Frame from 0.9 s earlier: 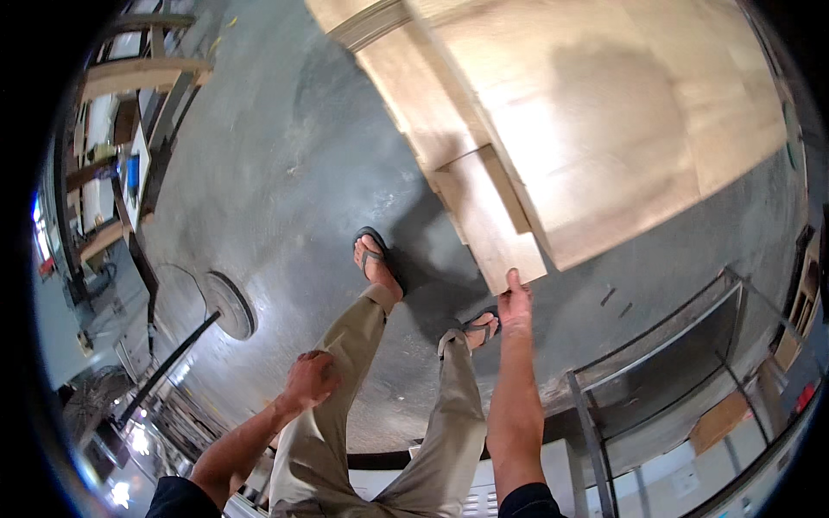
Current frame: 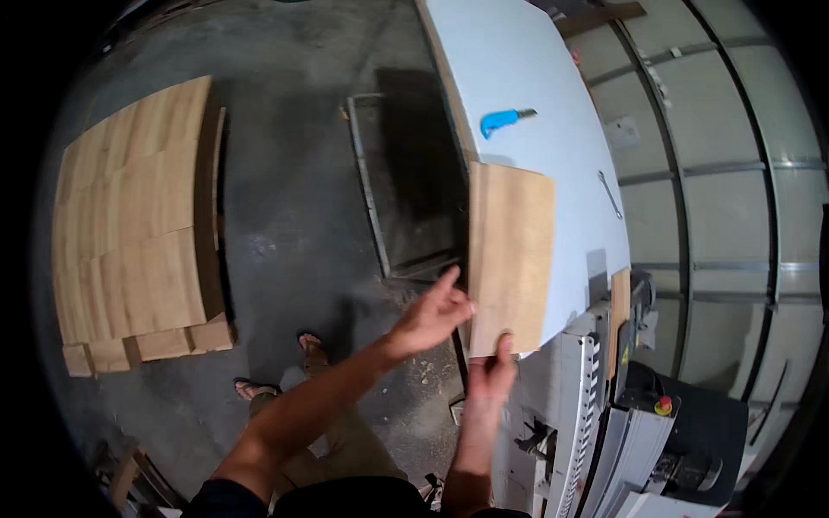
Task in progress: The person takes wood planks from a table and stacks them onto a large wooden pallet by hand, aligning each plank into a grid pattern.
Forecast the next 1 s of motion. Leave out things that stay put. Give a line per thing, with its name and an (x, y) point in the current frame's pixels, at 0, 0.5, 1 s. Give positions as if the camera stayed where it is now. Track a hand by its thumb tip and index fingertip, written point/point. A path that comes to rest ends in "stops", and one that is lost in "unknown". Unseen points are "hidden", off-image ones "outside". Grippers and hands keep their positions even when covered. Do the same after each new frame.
left hand: (468, 307)/(458, 275) (247, 410)/(250, 413) (181, 460)/(188, 460)
right hand: (511, 337)/(508, 320) (471, 333)/(487, 324) (260, 346)/(269, 349)

